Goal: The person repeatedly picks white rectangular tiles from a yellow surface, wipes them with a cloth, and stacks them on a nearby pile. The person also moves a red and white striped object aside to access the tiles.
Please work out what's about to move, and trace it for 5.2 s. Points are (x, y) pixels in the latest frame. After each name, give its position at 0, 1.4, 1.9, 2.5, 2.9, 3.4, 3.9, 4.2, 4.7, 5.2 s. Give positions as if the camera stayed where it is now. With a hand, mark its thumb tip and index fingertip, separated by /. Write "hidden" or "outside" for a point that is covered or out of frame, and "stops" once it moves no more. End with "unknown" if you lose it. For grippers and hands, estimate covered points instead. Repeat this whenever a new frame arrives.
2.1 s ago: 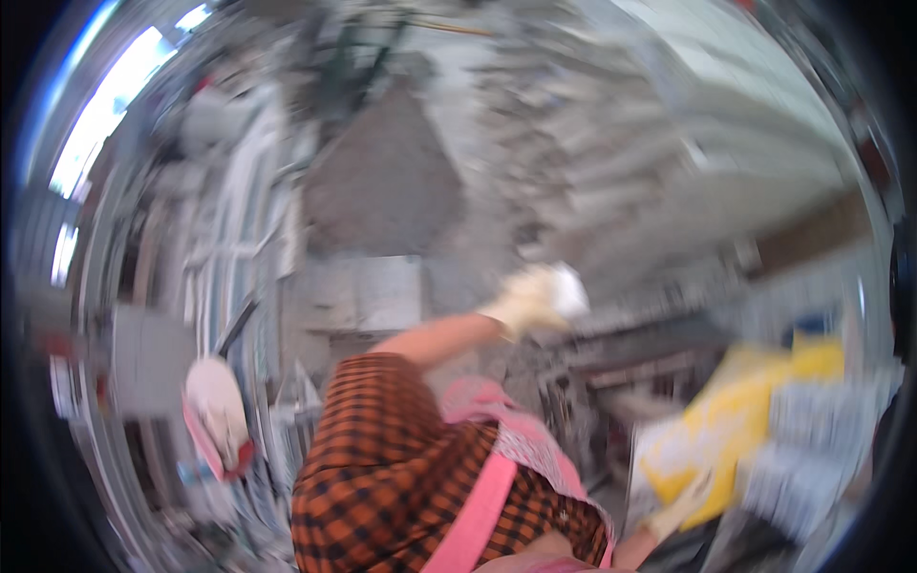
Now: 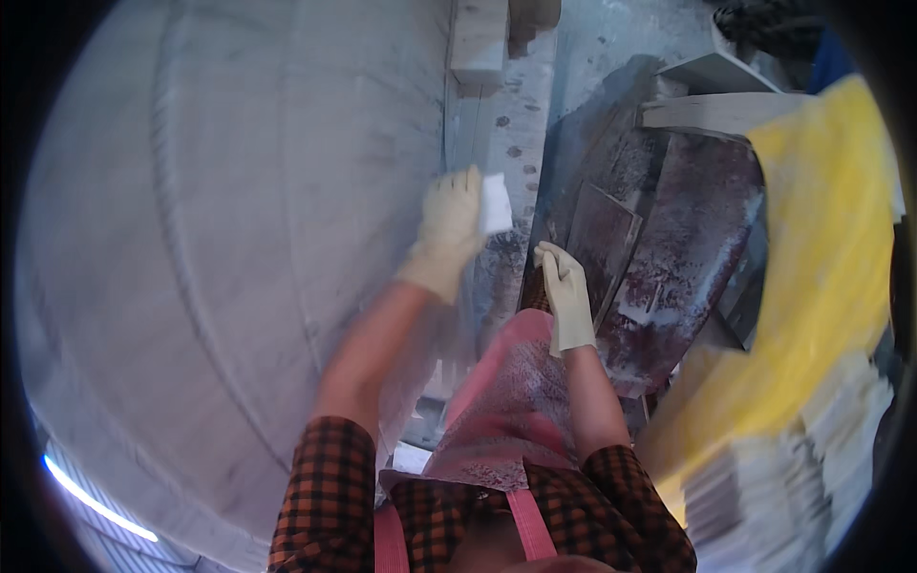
small stack of white marble tiles: (494, 203) (480, 100) (469, 107) stops
long narrow marble strip: hidden hidden (461, 137) (461, 137) (461, 137) (461, 137) (461, 137) (459, 175) (463, 163) (459, 160)
left hand: (476, 223)/(475, 176) (463, 105)/(467, 54) (456, 202)/(452, 195) (450, 197)/(455, 180) (442, 175)/(452, 162) (431, 172)/(440, 156) (462, 233)/(444, 218) (478, 224)/(461, 199) (489, 199)/(470, 188) (486, 194)/(475, 194)
right hand: (545, 256)/(541, 248) (535, 149)/(528, 145) (523, 119)/(516, 86) (485, 83)/(499, 66) (485, 93)/(504, 73) (490, 92)/(505, 74) (508, 98)/(516, 91) (501, 162)/(503, 156) (487, 93)/(495, 83) (526, 80)/(512, 78)

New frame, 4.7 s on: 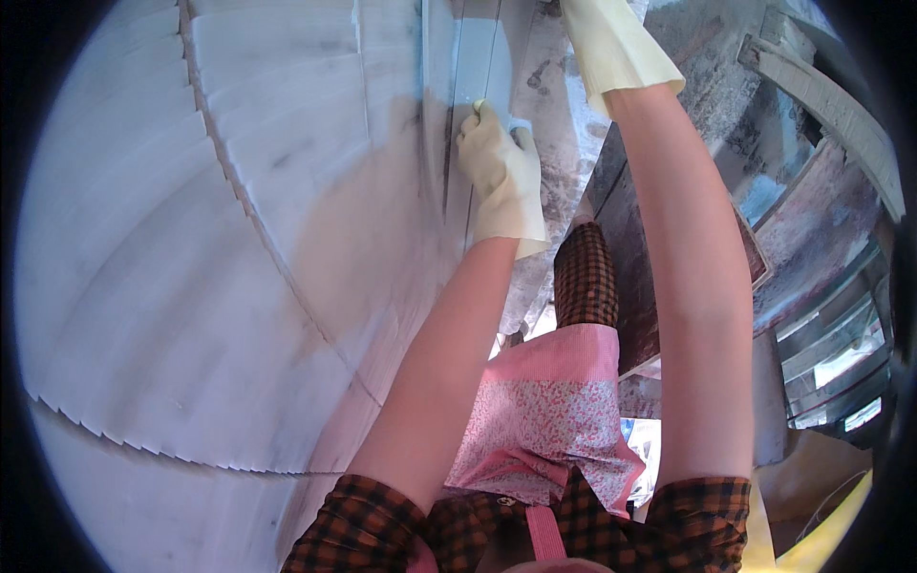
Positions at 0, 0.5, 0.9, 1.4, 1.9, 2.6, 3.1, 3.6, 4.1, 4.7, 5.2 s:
long narrow marble strip: (474, 79) (466, 73) (470, 57) (473, 54) (473, 54) (473, 54) (473, 54) (485, 201) (486, 192) (488, 198) (492, 172)
long narrow marble strip: (503, 82) (503, 82) (503, 82) (503, 82) (518, 50) (526, 63) (518, 63) (521, 192) (521, 192) (520, 200) (523, 178)
left hand: (517, 125)/(484, 106) (511, 117)/(492, 116) (514, 121)/(489, 111) (520, 126)/(493, 118) (516, 126)/(489, 117) (532, 129)/(503, 115) (526, 120)/(502, 105) (474, 294)/(458, 274) (475, 287)/(470, 268) (471, 288)/(466, 266) (476, 300)/(476, 278)
right hand: outside outside outside outside outside outside outside (556, 206)/(552, 187) (480, 230)/(468, 214) (504, 243)/(519, 211) (527, 258)/(537, 234)

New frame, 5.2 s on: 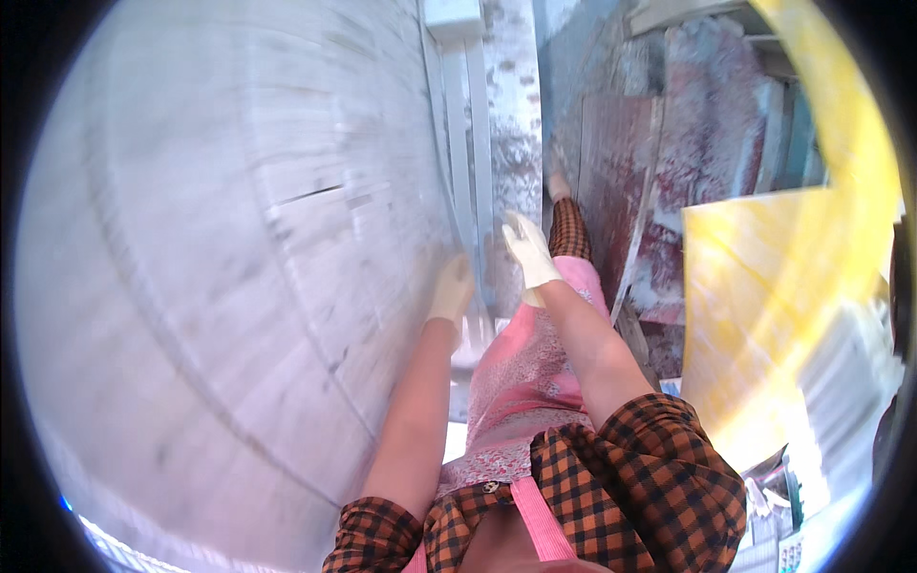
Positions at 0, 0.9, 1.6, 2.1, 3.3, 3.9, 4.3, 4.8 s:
left hand: (467, 266)/(466, 255) outside (636, 548)/(659, 540) outside (747, 420)/(766, 415) (740, 421)/(760, 417) stops
right hand: (503, 227)/(507, 209) (668, 436)/(719, 427) (643, 484)/(683, 480) (629, 534)/(647, 550) (770, 449)/(775, 445) (792, 429)/(812, 429) (804, 427)/(820, 427) (819, 418)/(832, 412)

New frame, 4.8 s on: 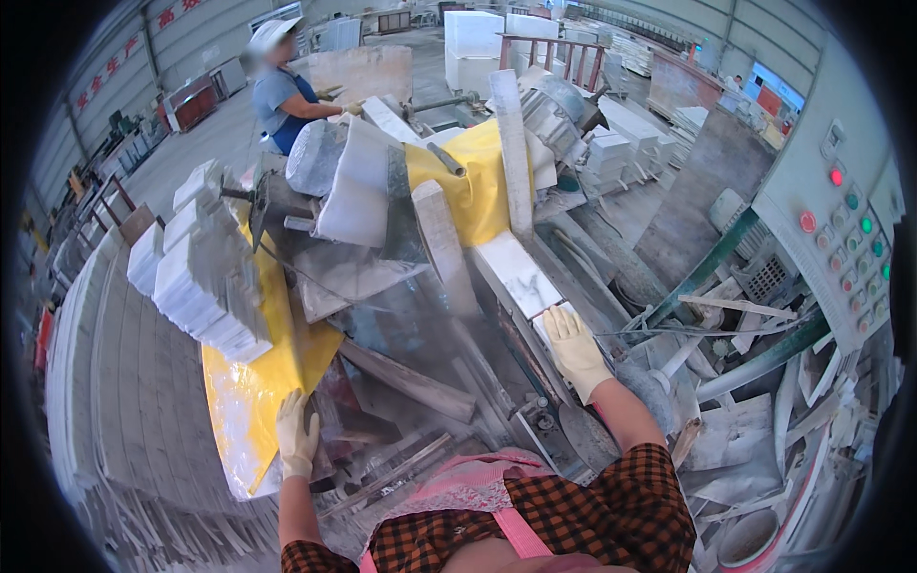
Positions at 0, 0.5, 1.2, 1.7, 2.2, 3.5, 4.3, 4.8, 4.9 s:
white rectangular marble tiles: (556, 324) (371, 373) (282, 441) (278, 440) (276, 441) (268, 433) stops
white rectangular marble tiles: (529, 288) (529, 288) (529, 288) (539, 304) (535, 288) (416, 323) (272, 426) stops
left hand: (314, 417)/(304, 396) (310, 410)/(296, 393) (268, 429)/(253, 426) (265, 421)/(259, 422) (264, 423)/(259, 424) (267, 425)/(260, 429) (279, 413)/(257, 418) (281, 420)/(256, 426) (280, 422)/(259, 426)
right hand: (556, 337)/(548, 313) (382, 363)/(381, 358) (335, 432)/(323, 408) (547, 334)/(535, 294) (534, 299)/(534, 278) (425, 312)/(419, 310) (289, 470)/(280, 409) (306, 464)/(262, 399) (304, 464)/(260, 399)

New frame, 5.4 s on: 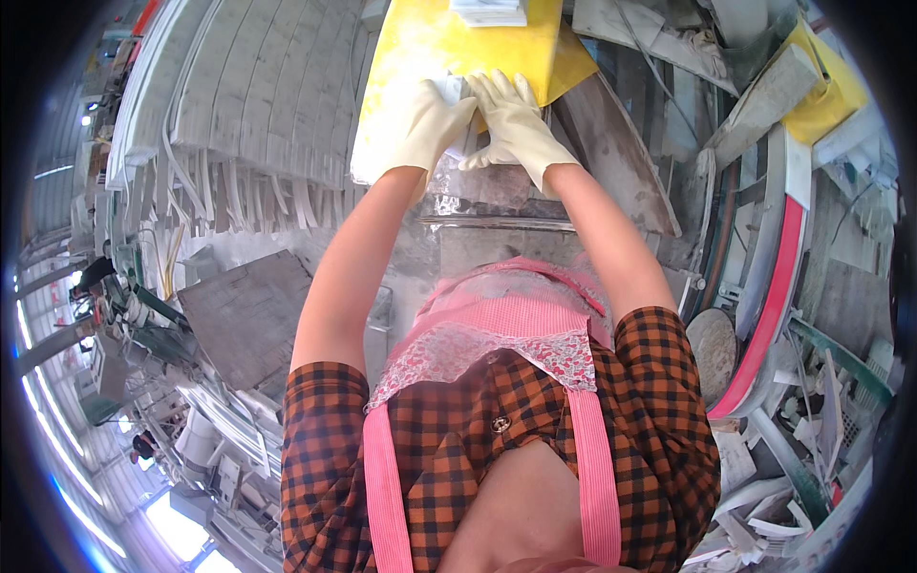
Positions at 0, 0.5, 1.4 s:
right hand: (472, 162)/(474, 76) (464, 138)/(466, 67) (731, 277)/(730, 279)

